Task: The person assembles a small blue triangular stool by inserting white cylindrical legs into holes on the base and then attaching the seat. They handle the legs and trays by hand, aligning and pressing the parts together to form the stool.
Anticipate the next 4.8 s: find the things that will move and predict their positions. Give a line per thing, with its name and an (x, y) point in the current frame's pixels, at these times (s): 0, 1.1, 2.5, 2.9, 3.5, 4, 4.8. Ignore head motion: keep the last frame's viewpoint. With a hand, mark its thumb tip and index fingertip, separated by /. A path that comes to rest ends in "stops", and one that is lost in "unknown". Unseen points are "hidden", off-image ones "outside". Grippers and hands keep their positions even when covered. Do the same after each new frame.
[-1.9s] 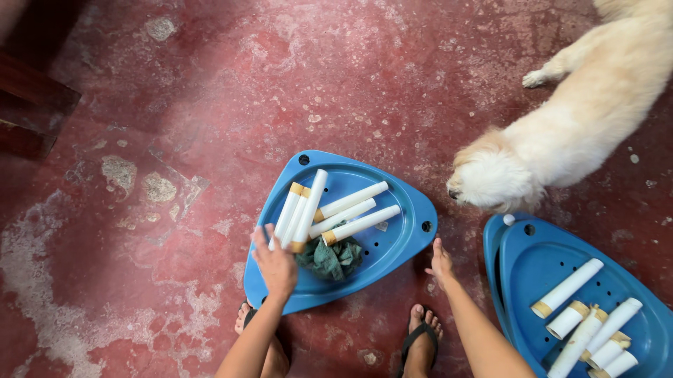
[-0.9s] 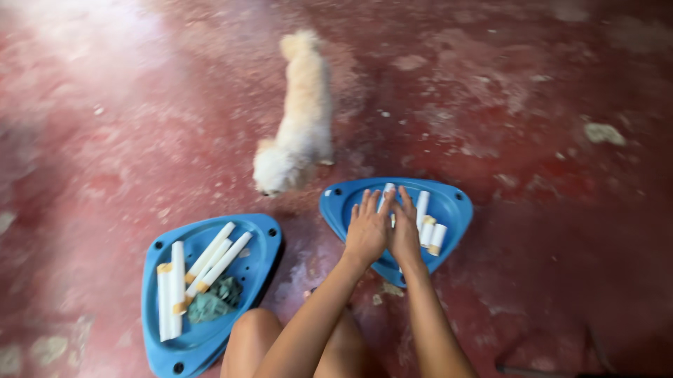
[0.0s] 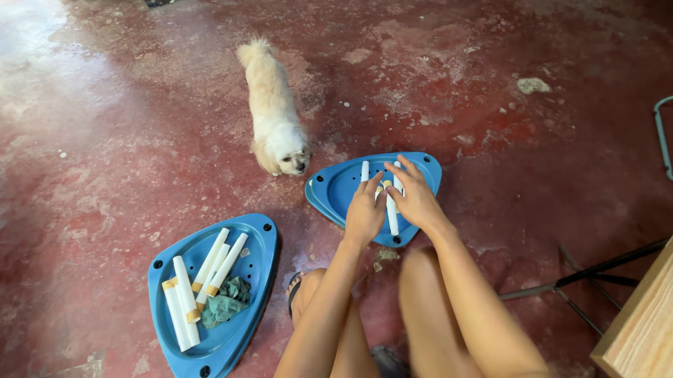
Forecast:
blue triangular tray: (376, 194) (383, 191) (379, 186) (379, 186) (381, 188) (384, 185) (396, 176)
long white leg with taped end: (365, 174) (365, 174) (368, 182) (358, 200) (341, 202) (339, 194) (315, 196)
long white leg with frayed tape and red marks: (391, 211) (391, 211) (388, 205) (380, 191) (393, 203) stops
left hand: (384, 193)/(381, 173) (367, 209)/(368, 212) (370, 198)/(363, 192) (367, 212)/(360, 204) (344, 208)/(335, 204) (346, 197)/(336, 197) (349, 198)/(345, 195)
right hand: (389, 189)/(387, 164) (431, 197)/(437, 188) (387, 206)/(399, 209) (382, 198)/(392, 204) (413, 201)/(420, 204) (419, 194)/(414, 197) (445, 190)/(438, 191)

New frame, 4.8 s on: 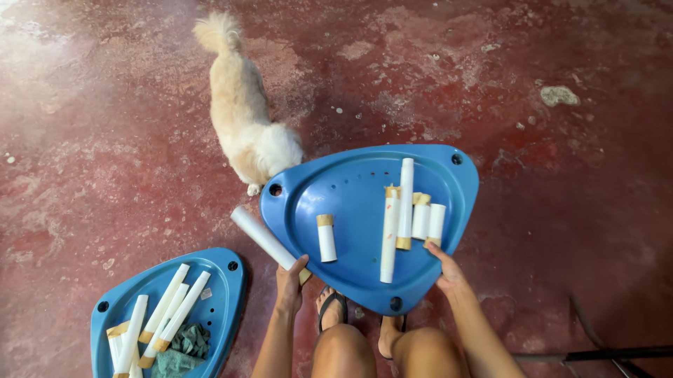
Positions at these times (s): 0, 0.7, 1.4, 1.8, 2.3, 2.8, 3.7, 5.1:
blue triangular tray: (373, 220) (313, 223) (301, 204) (302, 210) (302, 214) (327, 205) (374, 176) (371, 206)
long white leg with taped end: (269, 244) (244, 261) (247, 245) (246, 260) (246, 256) (275, 246) (285, 219) (248, 247)
long white leg with taped end: (405, 204) (353, 194) (387, 211) (391, 222) stops
long white leg with frayed tape and red marks: (389, 234) (346, 237) (368, 228) hidden hidden hidden (339, 250) (339, 250)
short white tube with taped end: (327, 238) (327, 238) (327, 238) (353, 215) (378, 223) (374, 229) (362, 250) (362, 250)
short white tube with taped end: (421, 216) (365, 199) (357, 205) (364, 202) (379, 204) (373, 212) (352, 239) (352, 239)
short white tube with taped end: (434, 225) (375, 204) (377, 218) hidden hidden hidden hidden (375, 244)
left hand: (304, 256)/(302, 251) (286, 272)/(278, 271) (289, 255)/(280, 252) (294, 270)/(283, 267) (292, 268)/(281, 263) (327, 250)/(322, 250) (320, 256)/(306, 248) (277, 221)/(275, 205)
right hand: (429, 244)/(423, 240) (338, 218)/(373, 191) (375, 219)/(395, 207) (348, 216)/(360, 196) (368, 227)/(392, 204) (350, 294)/(336, 243) (432, 202)/(439, 190) (413, 241)/(424, 230)

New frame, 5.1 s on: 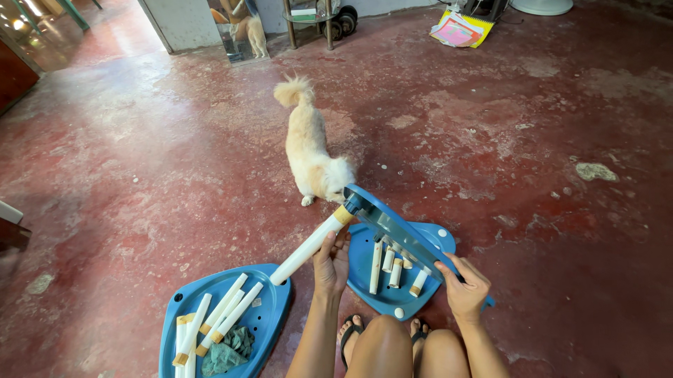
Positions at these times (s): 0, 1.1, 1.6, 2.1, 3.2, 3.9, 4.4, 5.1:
blue triangular tray: (405, 236) (421, 245) (410, 250) (412, 235) (437, 204) (480, 169) (444, 165) (414, 174)
long white leg with taped end: (310, 246) (320, 249) (320, 291) (314, 276) (367, 278) (426, 279) (424, 268) (399, 263)
left hand: (331, 234)/(330, 224) (349, 249)/(344, 254) (351, 251)/(343, 255) (348, 240)/(333, 235) (361, 213)/(358, 215) (385, 225)/(387, 221) (374, 235)/(379, 225) (373, 251)/(374, 237)
right hand: (438, 262)/(448, 253) (432, 265)/(440, 258) (430, 270)/(440, 265) (429, 268)/(439, 270) (461, 252)/(488, 240) (397, 251)/(408, 242) (383, 253)/(398, 242) (383, 265)/(385, 254)

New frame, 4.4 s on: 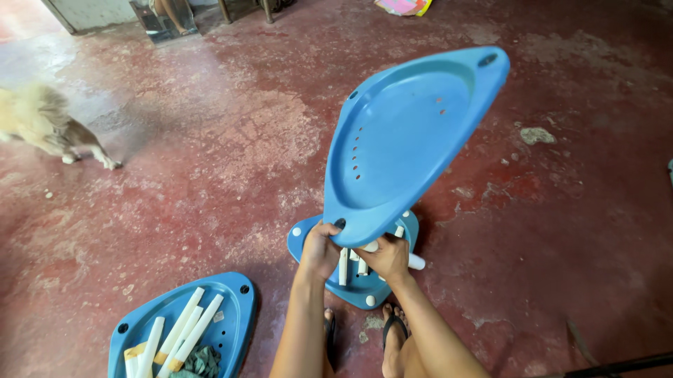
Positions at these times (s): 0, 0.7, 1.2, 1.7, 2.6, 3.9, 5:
blue triangular tray: (405, 142) (374, 153) (385, 152) (374, 158) (368, 172) (381, 199) (382, 194)
long white leg with taped end: (394, 254) (368, 250) (412, 229) (428, 217) (398, 214) (402, 225) (344, 195)
left hand: (339, 227)/(343, 214) (339, 241)/(339, 226) (339, 234)/(334, 213) (349, 231)/(340, 209) (350, 226)/(350, 218) (345, 221)/(346, 232) (303, 207)/(306, 216)
right hand: (351, 244)/(364, 230) (352, 256)/(352, 242) (403, 231)/(407, 230) (455, 204)/(443, 212) (404, 205)/(401, 213) (423, 209)/(413, 219) (399, 205)/(453, 185)

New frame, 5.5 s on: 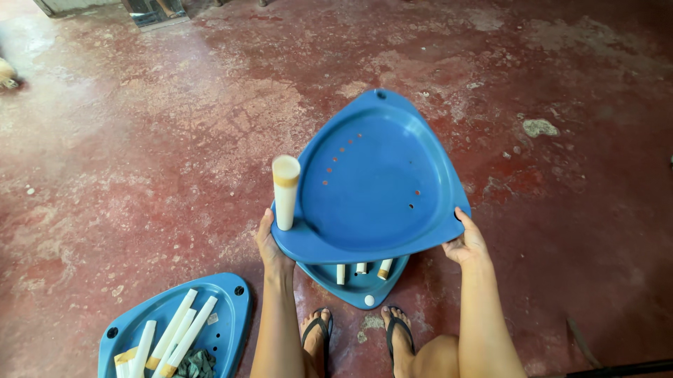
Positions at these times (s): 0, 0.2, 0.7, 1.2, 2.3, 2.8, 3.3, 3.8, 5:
blue triangular tray: (373, 184) (370, 188) (313, 150) (325, 163) (333, 150) (330, 158) (327, 165) (318, 161) (307, 148)
long white leg with taped end: (285, 192) (264, 176) (159, 197) (191, 183) (198, 114) (204, 95) (219, 92) (205, 89) (182, 188)
long white leg with taped end: (385, 269) (385, 269) (385, 269) (389, 261) (494, 225) (438, 223) (406, 232) (392, 223) (265, 38)
left hand: (266, 212)/(281, 205) (258, 223)/(283, 206) (355, 228)/(357, 219) (352, 228)/(353, 221) (353, 219)/(350, 211) (347, 227)/(340, 214) (342, 229)/(341, 217) (330, 224)/(327, 212) (329, 220)/(327, 210)
right hand: (457, 209)/(453, 211) (448, 213)/(450, 209) (387, 215)/(382, 209) (386, 268)/(386, 252) (519, 217)/(524, 219) (488, 198)/(474, 212) (406, 231)/(410, 233) (395, 218)/(389, 202) (385, 233)/(363, 214)

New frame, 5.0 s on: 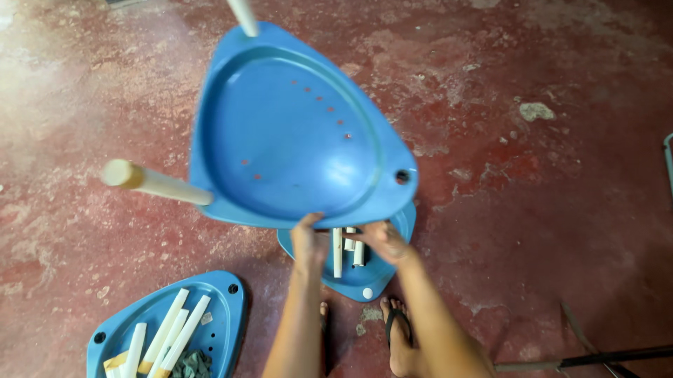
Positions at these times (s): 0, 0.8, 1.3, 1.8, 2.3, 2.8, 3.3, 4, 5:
blue triangular tray: (294, 136) (283, 143) (305, 140) (289, 141) (292, 145) (287, 145) (284, 141) (277, 147) (272, 152)
long white leg with taped end: (158, 184) (133, 187) (162, 169) (149, 161) (172, 144) (155, 148) (153, 148) (147, 168) (170, 145)
long white leg with taped end: (242, 13) (251, 29) (276, 8) (258, 5) (285, 2) (274, 5) outside (245, 1) (273, 0)
long white leg with frayed tape and red marks: (338, 252) (340, 263) (341, 267) (478, 174) (471, 181) (452, 196) (440, 199) (438, 202) (414, 190)
left hand: (321, 213)/(318, 203) (311, 221)/(305, 211) (323, 217)/(318, 204) (311, 216)/(302, 202) (319, 217)/(310, 202) (307, 219)/(303, 209) (301, 224)/(298, 211) (299, 222)/(296, 216) (306, 225)/(297, 216)
right hand: (379, 227)/(356, 206) (329, 265)/(340, 254) (330, 263)/(342, 260) (443, 187)/(441, 201) (413, 171)/(427, 183) (393, 199)/(408, 196) (387, 204)/(403, 206) (461, 199)/(445, 190) (403, 191)/(402, 183)

